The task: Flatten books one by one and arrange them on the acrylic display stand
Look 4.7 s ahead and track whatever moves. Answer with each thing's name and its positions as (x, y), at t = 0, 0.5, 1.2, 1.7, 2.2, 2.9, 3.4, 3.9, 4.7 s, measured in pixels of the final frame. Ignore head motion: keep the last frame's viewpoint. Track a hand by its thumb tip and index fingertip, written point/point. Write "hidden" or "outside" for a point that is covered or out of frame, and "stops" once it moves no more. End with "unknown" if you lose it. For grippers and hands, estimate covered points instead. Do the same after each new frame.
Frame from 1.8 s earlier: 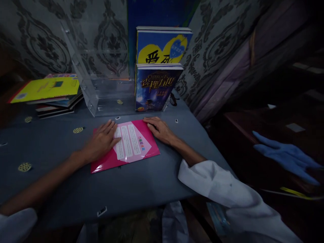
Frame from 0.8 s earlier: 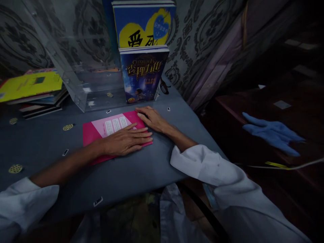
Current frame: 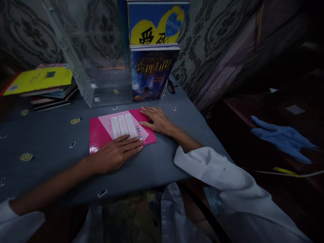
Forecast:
left hand: (130, 154)/(145, 149) (99, 164)/(112, 153) (96, 165)/(109, 154) (96, 168)/(101, 150) (104, 152)/(103, 129) (100, 148)/(103, 129) (99, 123)/(105, 119) (103, 119)/(107, 115) (105, 121)/(107, 114)
right hand: (139, 123)/(138, 111) (139, 123)/(136, 115) (135, 168)/(127, 146) (147, 161)/(139, 141) (148, 159)/(139, 142) (143, 124)/(140, 114) (148, 150)/(146, 142) (137, 141)/(138, 139) (118, 115)/(114, 109)

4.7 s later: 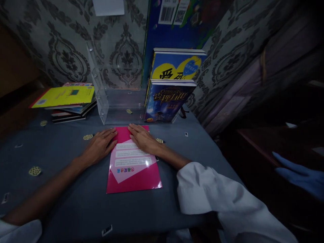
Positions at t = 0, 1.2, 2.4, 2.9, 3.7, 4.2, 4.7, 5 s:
left hand: (117, 140)/(118, 133) (144, 146)/(150, 136) (148, 192)/(163, 186) (147, 193)/(160, 186) (130, 201)/(148, 197) (90, 208)/(114, 199) (92, 210)/(112, 196) (92, 210)/(112, 196)
right hand: (130, 136)/(126, 129) (147, 130)/(141, 123) (142, 139)/(139, 127) (144, 148)/(139, 137) (151, 189)/(143, 153) (151, 189)/(142, 154) (107, 198)/(97, 183) (113, 153)/(106, 145)

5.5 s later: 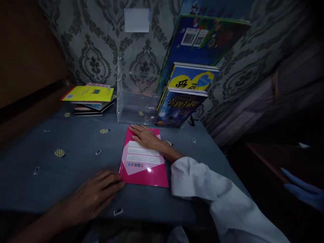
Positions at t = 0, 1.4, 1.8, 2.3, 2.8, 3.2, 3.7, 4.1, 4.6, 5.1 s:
pink children's picture book: (144, 153) (165, 178) (153, 142) (148, 154) stops
left hand: (113, 193)/(127, 183) (134, 168)/(144, 153) (135, 134)/(129, 115) (135, 142)/(135, 132) (133, 140)/(133, 133) (135, 138)/(136, 130) (149, 137)/(155, 132) (157, 137)/(163, 132) stops
right hand: (131, 137)/(128, 129) (177, 175)/(166, 164) (174, 161)/(166, 161) (167, 165)/(160, 155) (163, 158)/(160, 145) (156, 153)/(154, 141) (155, 153)/(155, 141) (155, 154)/(155, 141) (157, 155)/(156, 143) (164, 192)/(161, 158)

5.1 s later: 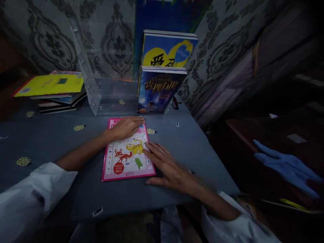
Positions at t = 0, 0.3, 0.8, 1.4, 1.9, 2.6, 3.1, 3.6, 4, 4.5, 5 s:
left hand: (139, 127)/(146, 123) (139, 133)/(148, 130) (142, 174)/(155, 170) (138, 181)/(155, 176) (113, 188)/(135, 182) (90, 192)/(113, 182) (87, 193)/(114, 180) (96, 193)/(114, 181) (104, 180)/(117, 165) (118, 130)/(119, 120) (125, 131)/(126, 121)
right hand: (146, 181)/(141, 149) (146, 179)/(144, 148) (145, 178)/(153, 141) (149, 181)/(142, 152) unknown

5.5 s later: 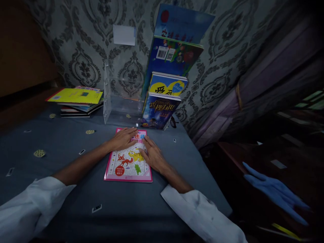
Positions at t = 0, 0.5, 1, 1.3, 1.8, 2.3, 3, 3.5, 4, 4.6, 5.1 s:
left hand: (137, 141)/(138, 132) (138, 141)/(139, 133) (137, 140)/(139, 133) (136, 140)/(138, 132) (135, 140)/(138, 131) (136, 139)/(138, 131) (135, 139)/(138, 132) (145, 110)/(144, 97) (154, 103)/(149, 90) (157, 84)/(154, 70) (143, 102)/(143, 91)
right hand: (139, 149)/(140, 139) (139, 149)/(140, 139) (139, 149)/(140, 139) (140, 146)/(140, 138) (140, 138)/(139, 131) (140, 168)/(140, 152) (144, 176)/(143, 159) (175, 115)/(179, 108) unknown

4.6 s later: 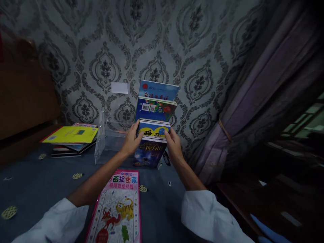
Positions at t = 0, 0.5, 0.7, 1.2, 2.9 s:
pink children's picture book: (117, 208) (117, 208) (117, 208) (114, 207) (98, 80)
left hand: (143, 131)/(141, 118) (131, 147)/(131, 135) (111, 174)/(114, 165) (112, 178)/(111, 167) (93, 89)/(96, 81)
right hand: (164, 129)/(163, 121) (171, 143)/(174, 137) (148, 180)/(148, 170) (127, 200)/(129, 185) (129, 93)/(126, 92)

